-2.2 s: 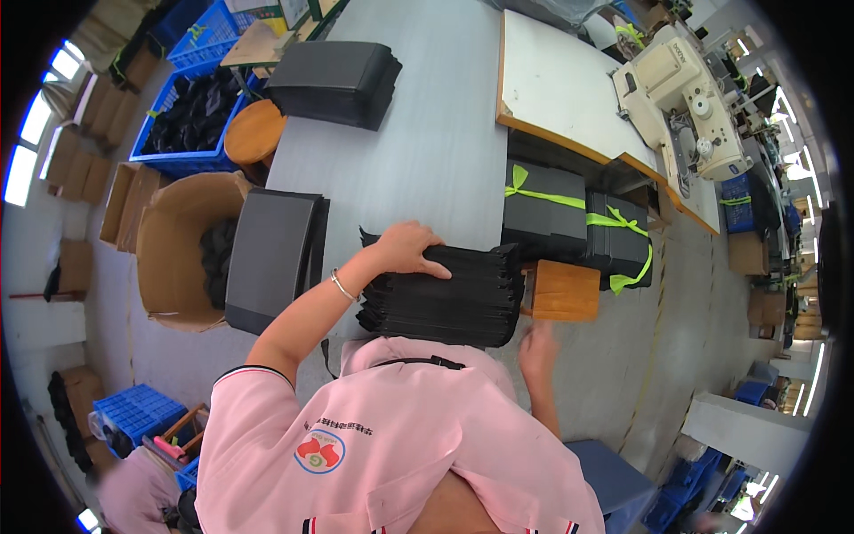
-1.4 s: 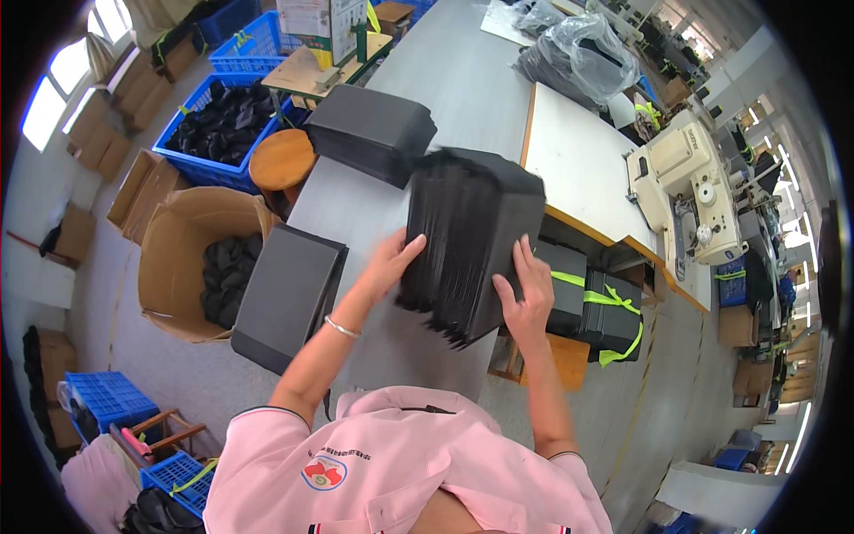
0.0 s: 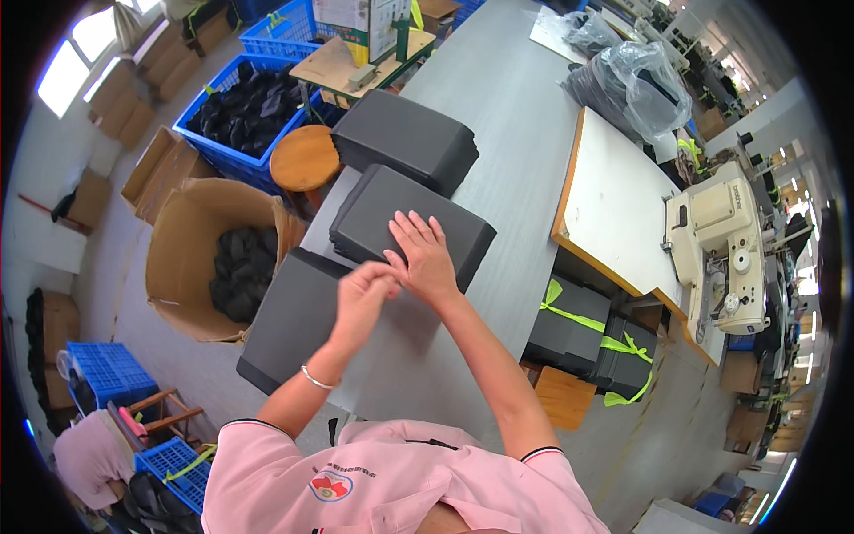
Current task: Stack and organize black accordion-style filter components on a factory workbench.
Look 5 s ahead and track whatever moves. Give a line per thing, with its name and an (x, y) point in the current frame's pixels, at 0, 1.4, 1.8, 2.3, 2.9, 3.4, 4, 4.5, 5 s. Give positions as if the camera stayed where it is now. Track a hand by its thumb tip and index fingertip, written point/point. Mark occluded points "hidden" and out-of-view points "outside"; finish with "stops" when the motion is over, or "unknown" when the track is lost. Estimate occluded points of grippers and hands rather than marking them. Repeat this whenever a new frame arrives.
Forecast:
stack of black panels: (411, 230) (373, 203) stops
stack of black panels: (294, 323) (294, 323) (299, 331) (373, 360) (440, 421) (454, 425) (461, 427) (456, 423) (454, 425)
left hand: (391, 278)/(399, 276) (260, 257)/(263, 241) (278, 319)/(284, 306) (350, 371)/(356, 362) (363, 425)/(362, 423) (454, 410)/(460, 362) (440, 435)/(463, 371) unknown
right hand: (390, 253)/(395, 224) (421, 311)/(420, 309) (355, 316)/(346, 331) (395, 318)/(415, 322) (430, 388)/(452, 363) (488, 424)/(513, 403) (468, 465)/(476, 458) (448, 457)/(502, 428) (458, 472)/(470, 459)

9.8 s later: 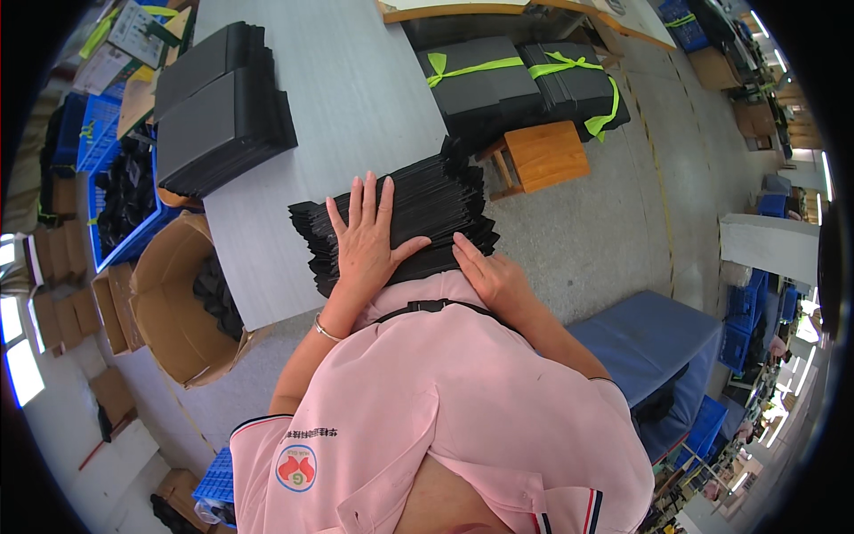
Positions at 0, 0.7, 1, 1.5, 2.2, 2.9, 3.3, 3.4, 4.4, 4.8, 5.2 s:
right hand: (474, 269)/(462, 252) (468, 265)/(451, 238) (469, 266)/(452, 242) (467, 259)/(452, 224) (470, 260)/(453, 233) (472, 251)/(455, 215) (472, 250)/(457, 222) (471, 253)/(456, 224) (443, 256)/(454, 217) (444, 253)/(456, 218) (439, 246)/(451, 200)

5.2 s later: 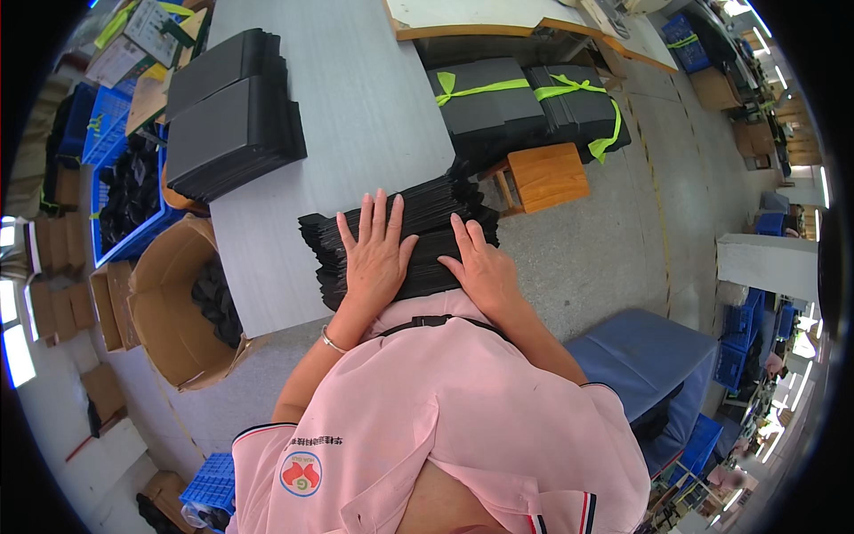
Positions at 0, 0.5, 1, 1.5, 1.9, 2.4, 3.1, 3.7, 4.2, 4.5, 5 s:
right hand: (443, 263)/(456, 218) (444, 262)/(459, 224) (444, 261)/(458, 226) (439, 255)/(452, 213) (440, 256)/(450, 220) (439, 254)/(447, 220) (435, 245)/(445, 210) (434, 246)/(444, 212) (426, 239)/(440, 195) (427, 238)/(441, 202) (428, 237)/(441, 204)

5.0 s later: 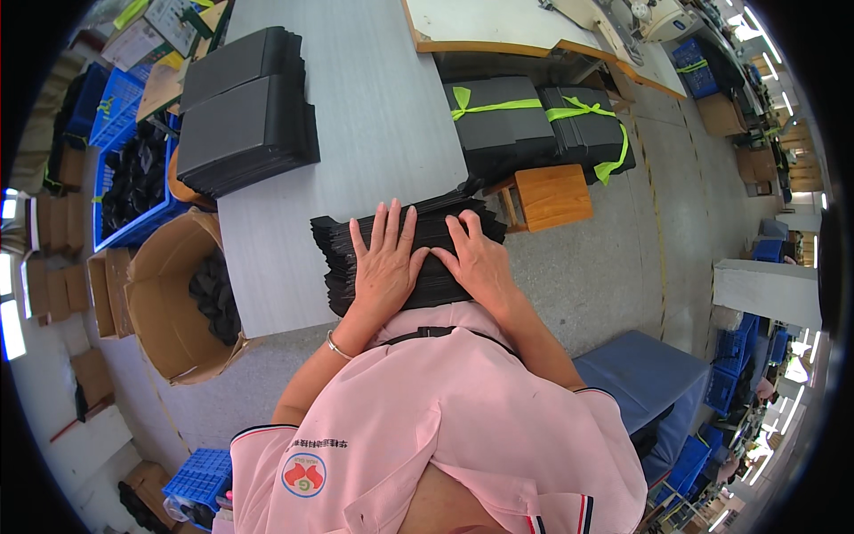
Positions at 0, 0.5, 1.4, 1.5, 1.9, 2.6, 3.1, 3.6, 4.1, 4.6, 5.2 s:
stack of black panels: (408, 248) (408, 248) (407, 251) (408, 251) (405, 257) (343, 223) (258, 237) (238, 242) (227, 222) (234, 205) (231, 207)
right hand: (436, 251)/(452, 219) (435, 250)/(451, 219) (437, 242)/(456, 206) (438, 240)/(456, 208) (473, 233)/(485, 209) (403, 217)/(409, 182) (257, 276)/(235, 259) (284, 234)/(285, 182) (238, 168)/(225, 143) (272, 124)/(260, 116) (262, 146)/(256, 142)

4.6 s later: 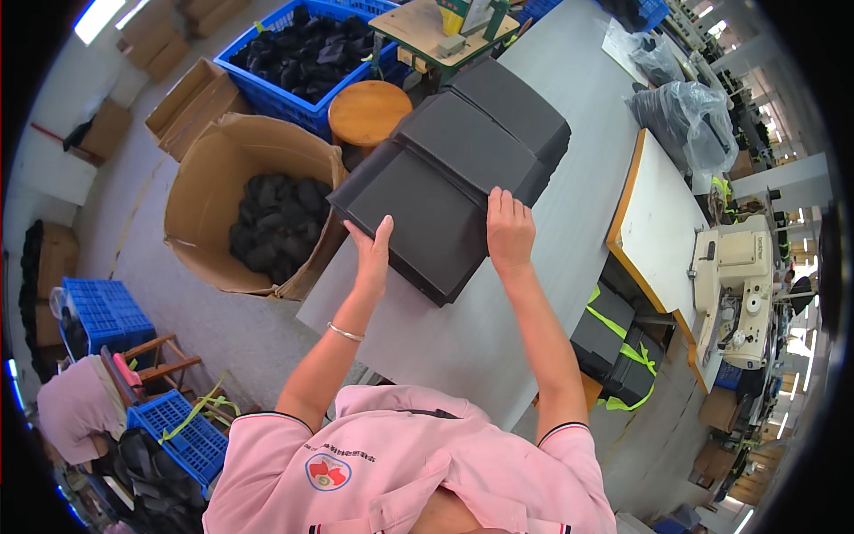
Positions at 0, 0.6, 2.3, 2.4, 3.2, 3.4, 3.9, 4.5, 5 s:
stack of black panels: hidden hidden (631, 391) (631, 391) (631, 391) (631, 391) (620, 381) (629, 390) (643, 429)
left hand: (387, 217)/(349, 221) (375, 218)/(347, 221) (596, 475)/(596, 467) (600, 473)/(600, 466) (632, 410)/(623, 402) (631, 399)/(621, 383) (622, 391)/(615, 373) (627, 399)/(622, 379) (634, 448)/(634, 421)
right hand: (497, 202)/(499, 186) (485, 218)/(484, 210) outside (672, 531)/outside (616, 407)/(612, 406) (617, 395)/(610, 395) (608, 379)/(596, 382) (615, 393)/(605, 393) (628, 438)/(620, 429)

